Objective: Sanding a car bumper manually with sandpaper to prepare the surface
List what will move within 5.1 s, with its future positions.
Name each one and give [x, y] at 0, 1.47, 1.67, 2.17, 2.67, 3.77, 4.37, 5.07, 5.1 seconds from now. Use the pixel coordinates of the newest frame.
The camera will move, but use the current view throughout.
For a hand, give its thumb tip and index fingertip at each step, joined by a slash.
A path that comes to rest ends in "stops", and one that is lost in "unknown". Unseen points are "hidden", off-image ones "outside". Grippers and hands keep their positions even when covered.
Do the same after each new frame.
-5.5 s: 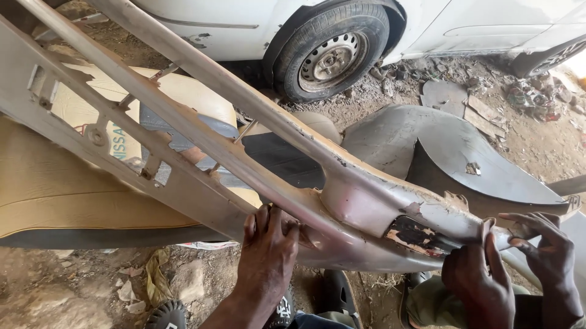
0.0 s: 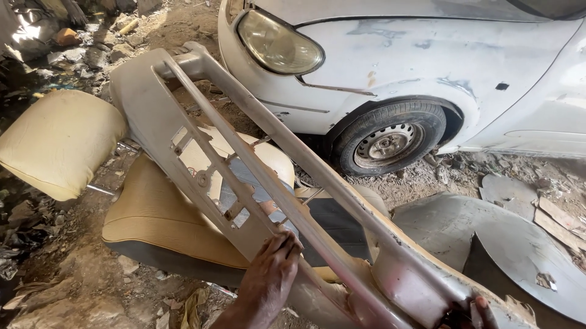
silver car front bumper with grille slots: [277, 192] [277, 192] [277, 192] [284, 188] [275, 180] [283, 169] [283, 152] [285, 144] [287, 145]
folded reddish-brown sandpaper: [288, 234] [260, 261] [267, 272] [297, 277] [295, 266] [293, 231] [285, 215] [302, 203] [303, 204]
left hand: [284, 263]/[299, 240] [259, 275]/[264, 249] [265, 275]/[266, 259] [219, 214]/[219, 223] [218, 197]/[213, 221] [218, 180]/[224, 191] [215, 161]/[196, 193] [213, 160]/[210, 167] [214, 161]/[207, 170]

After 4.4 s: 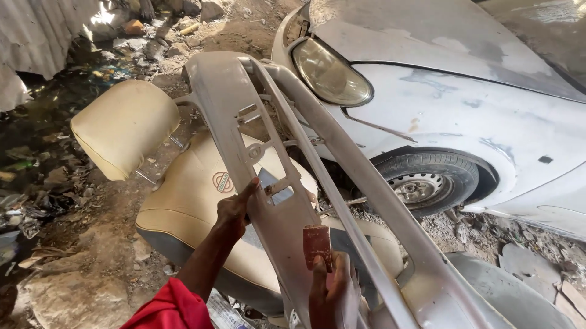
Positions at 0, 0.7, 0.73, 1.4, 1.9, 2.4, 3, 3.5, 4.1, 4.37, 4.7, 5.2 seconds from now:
silver car front bumper with grille slots: [326, 185] [327, 177] [329, 178] [313, 172] [318, 176] [311, 206] [304, 207] [301, 205] [303, 213] [308, 219] [308, 222] [317, 219]
folded reddish-brown sandpaper: [317, 247] [334, 238] [334, 239] [301, 229] [301, 222] [293, 243] [293, 250] [296, 259] [271, 295] [272, 288] [273, 288] [285, 294]
left hand: [260, 178]/[235, 204] [260, 177]/[253, 182] [261, 178]/[250, 185] [236, 161]/[234, 174] [237, 160]/[236, 171] [227, 168]/[214, 193] [247, 239]/[224, 254] [247, 274]/[246, 277] [249, 287]/[234, 272] outside/[284, 296] outside/[289, 301] outside/[298, 301]
right hand: [321, 261]/[323, 261] [337, 247]/[335, 252] [337, 249]/[335, 255] [301, 242]/[304, 247] [298, 235]/[299, 238] [293, 257]/[296, 263] [291, 259]/[298, 269] [297, 272]/[298, 273] [278, 304]/[282, 313] [282, 304]/[303, 299] [306, 293]/[298, 298] [310, 283]/[304, 293]

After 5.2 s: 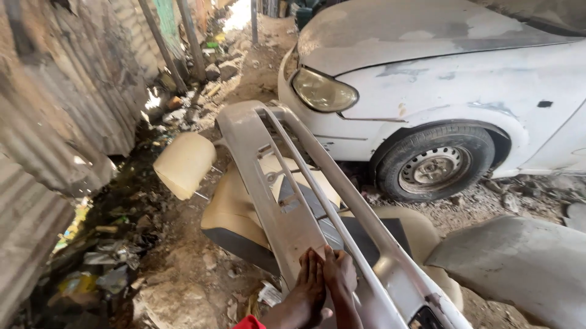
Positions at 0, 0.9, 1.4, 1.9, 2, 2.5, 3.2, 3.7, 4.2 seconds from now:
folded reddish-brown sandpaper: [310, 256] [306, 261] [310, 262] [313, 267] [315, 264] [314, 268] [312, 261] [313, 256] [307, 243]
left hand: [329, 313]/[321, 260] [335, 305]/[317, 261] [340, 308]/[314, 263] [341, 324]/[324, 272] [338, 323]/[325, 273] [340, 320]/[321, 268] [339, 325]/[312, 255] [336, 317]/[318, 252] [335, 303]/[316, 245]

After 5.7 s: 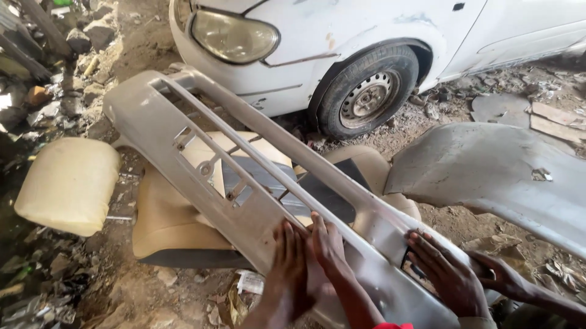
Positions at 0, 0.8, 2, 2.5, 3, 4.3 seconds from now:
folded reddish-brown sandpaper: [287, 229] [300, 242] [289, 228] [293, 239] [289, 233] [288, 231]
left hand: [331, 289]/[298, 231] [338, 302]/[313, 243] [316, 270]/[305, 232] [330, 283]/[305, 238] [311, 271]/[302, 230] [320, 267]/[304, 233]
right hand: [315, 214]/[322, 236] [316, 213]/[319, 236] [317, 224]/[315, 213] [311, 214]/[316, 237] stops

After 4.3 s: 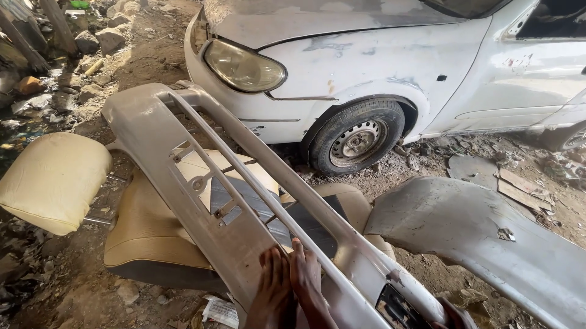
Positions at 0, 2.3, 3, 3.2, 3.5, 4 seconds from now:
folded reddish-brown sandpaper: [271, 256] [268, 257] [268, 260] [260, 251] [267, 264] [275, 268]
left hand: [297, 297]/[287, 260] [297, 301]/[295, 261] [297, 303]/[282, 259] [291, 295]/[279, 254] [296, 305]/[282, 262] [308, 314]/[288, 269]
right hand: [297, 238]/[297, 265] [301, 237]/[301, 263] [297, 238]/[301, 263] [298, 238]/[299, 265] [298, 237]/[299, 265] [298, 239]/[282, 263]

